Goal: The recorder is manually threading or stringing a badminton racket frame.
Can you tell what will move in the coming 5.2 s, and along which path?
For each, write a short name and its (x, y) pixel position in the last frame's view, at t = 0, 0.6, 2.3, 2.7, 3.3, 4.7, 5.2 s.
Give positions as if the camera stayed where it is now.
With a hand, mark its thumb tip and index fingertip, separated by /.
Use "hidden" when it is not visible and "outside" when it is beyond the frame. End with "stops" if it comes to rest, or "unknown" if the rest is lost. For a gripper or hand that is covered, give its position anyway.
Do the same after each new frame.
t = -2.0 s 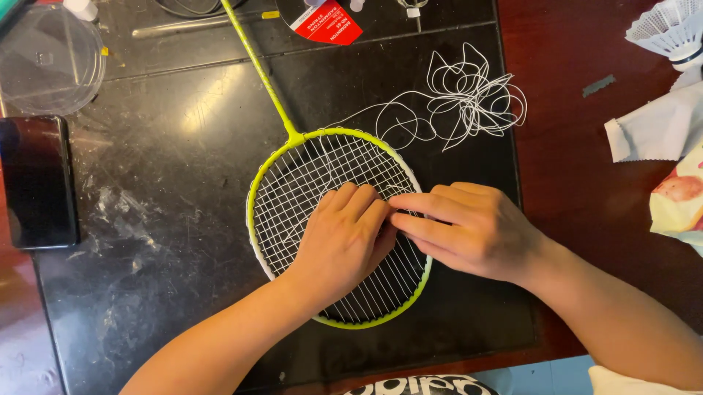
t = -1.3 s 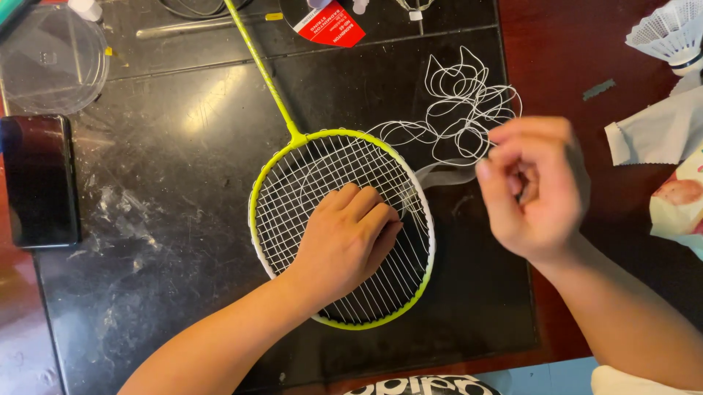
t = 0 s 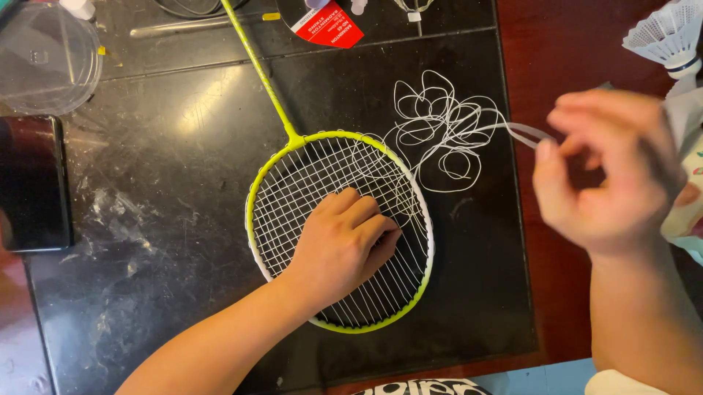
yellow and white badminton racket: (328, 206) (330, 209) (331, 211) (331, 210) (331, 213) (343, 210) (340, 211)
long white racket string: (442, 132) (441, 140) (427, 147) (415, 172) (403, 179) (401, 164) (391, 180)
left hand: (392, 241)/(387, 233) (395, 245)/(389, 234) (399, 241)/(390, 229) (396, 235)/(385, 231) (396, 240)/(386, 238) (370, 217)/(361, 188) (338, 232)/(327, 210)
right hand: (550, 135)/(561, 121) (447, 212)/(451, 207) (644, 108)/(647, 111) (644, 150)/(654, 142) (432, 239)/(423, 225) (614, 105)/(606, 111) (465, 220)/(464, 203)

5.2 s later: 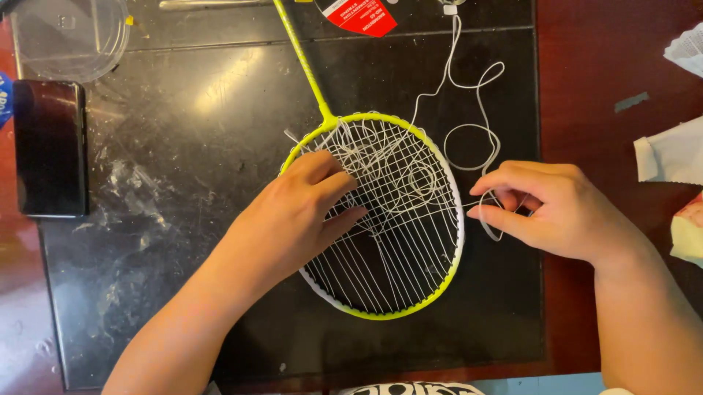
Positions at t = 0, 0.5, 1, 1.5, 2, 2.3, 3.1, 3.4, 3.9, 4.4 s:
yellow and white badminton racket: (359, 192) (360, 188) (359, 184) (354, 189) (342, 197) (343, 197) (342, 198) (345, 197) (343, 200) (348, 196)
long white racket string: (412, 165) (358, 169) (370, 172) (392, 161) (404, 175) (413, 178) (428, 183) (438, 180) (427, 166) (440, 159)
left hand: (355, 213)/(346, 190) (257, 204)/(236, 202) (300, 226)/(268, 209) (425, 241)/(429, 200) (408, 224)/(399, 222) (413, 222)/(405, 218) (410, 222)/(406, 216) (411, 223)/(408, 212) (411, 228)/(404, 221) (412, 227)/(409, 213)
right hand: (483, 212)/(484, 194) (467, 212)/(475, 202) (469, 208)/(475, 199) (504, 183)/(507, 176) (615, 94)/(625, 99) (478, 222)/(474, 179) (612, 116)/(614, 112) (616, 114)/(644, 83) (438, 258)/(434, 218) (484, 177)/(496, 178)

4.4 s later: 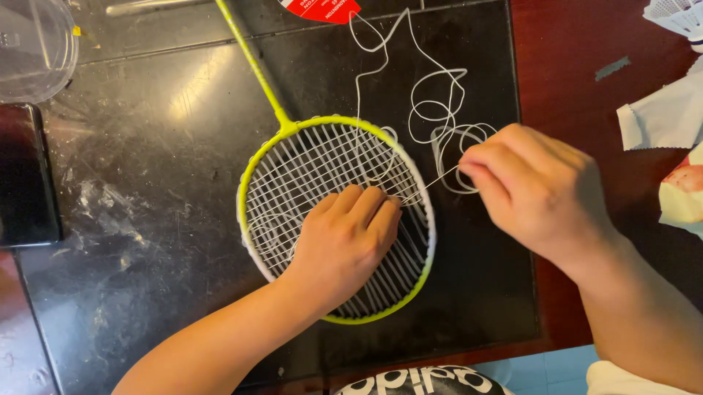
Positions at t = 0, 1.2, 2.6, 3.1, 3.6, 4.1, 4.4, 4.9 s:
yellow and white badminton racket: (325, 195) (323, 185) (340, 175) (340, 174) (340, 175) (329, 179) (330, 184) (317, 192)
long white racket string: (417, 148) (394, 165) (392, 184) (393, 182) (378, 204) (396, 170) (407, 148) (442, 106)
left hand: (395, 222)/(390, 208) (285, 241)/(267, 237) (90, 314)/(78, 296) (335, 273)/(322, 254) (47, 308)/(41, 310) (198, 262)/(169, 226) (391, 238)/(378, 179) (384, 229)/(377, 199)
right hand: (464, 164)/(476, 164) (449, 162)/(455, 159) (440, 180)/(447, 179) (440, 181)/(443, 178) (440, 183)/(447, 183) (432, 190)/(435, 187) (440, 199)/(446, 194) (527, 113)/(536, 114)

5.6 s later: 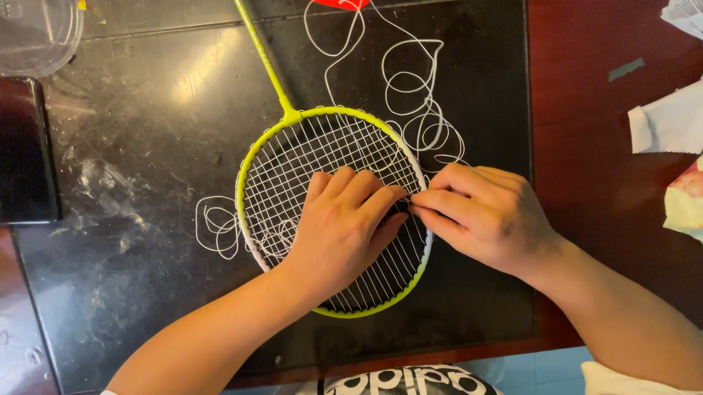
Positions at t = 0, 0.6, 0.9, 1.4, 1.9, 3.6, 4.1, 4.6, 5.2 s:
long white racket string: (412, 121) (449, 71) (425, 96) (445, 76) (433, 91) (416, 98) hidden hidden (351, 50)
left hand: (400, 220)/(399, 192) (397, 215)/(390, 203) (398, 215)/(389, 202) (394, 218)/(391, 201) (395, 218)/(391, 201) (397, 218)/(390, 200) (398, 217)/(390, 199) (398, 222)/(380, 211) (400, 217)/(394, 203)
right hand: (423, 212)/(425, 197) (608, 84)/(617, 77) (431, 223)/(419, 211) (640, 77)/(630, 81) (458, 200)/(466, 180) (430, 249)/(426, 230) unknown

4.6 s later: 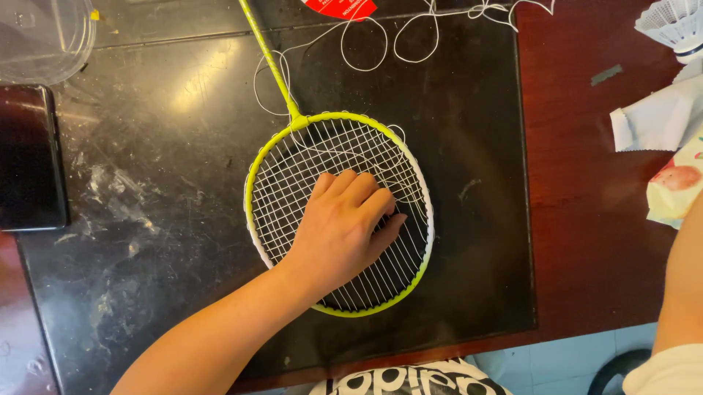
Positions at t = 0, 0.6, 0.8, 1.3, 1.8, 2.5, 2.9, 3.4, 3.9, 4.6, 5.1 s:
long white racket string: hidden (351, 64) (352, 69) (348, 71) (353, 66) (355, 67) (357, 66) (355, 68) (359, 67) (368, 73) (374, 88)
left hand: (399, 224)/(382, 213) (400, 219)/(395, 205) (402, 218)/(396, 203) (401, 223)/(395, 211) (396, 228)/(388, 159) stops

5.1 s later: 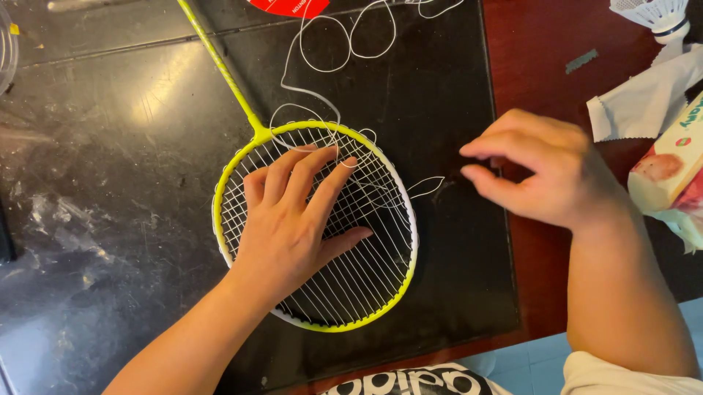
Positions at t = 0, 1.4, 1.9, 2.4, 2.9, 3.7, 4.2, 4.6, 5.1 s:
long white racket string: (335, 82) (389, 112) (412, 122) (392, 125) (411, 141) (408, 157) (397, 135) (424, 157) (424, 159)
left hand: (365, 233)/(348, 161) (365, 233)/(351, 162) (366, 234)/(352, 166) (361, 220)/(356, 190) (355, 212)/(351, 197) stops
right hand: (466, 173)/(470, 156) (482, 172)/(471, 157) (493, 143)/(503, 142) (430, 204)/(427, 194) (576, 102)/(584, 104) (518, 131)/(523, 134) (434, 211)/(428, 199) (548, 103)/(557, 110) (438, 202)/(426, 191)

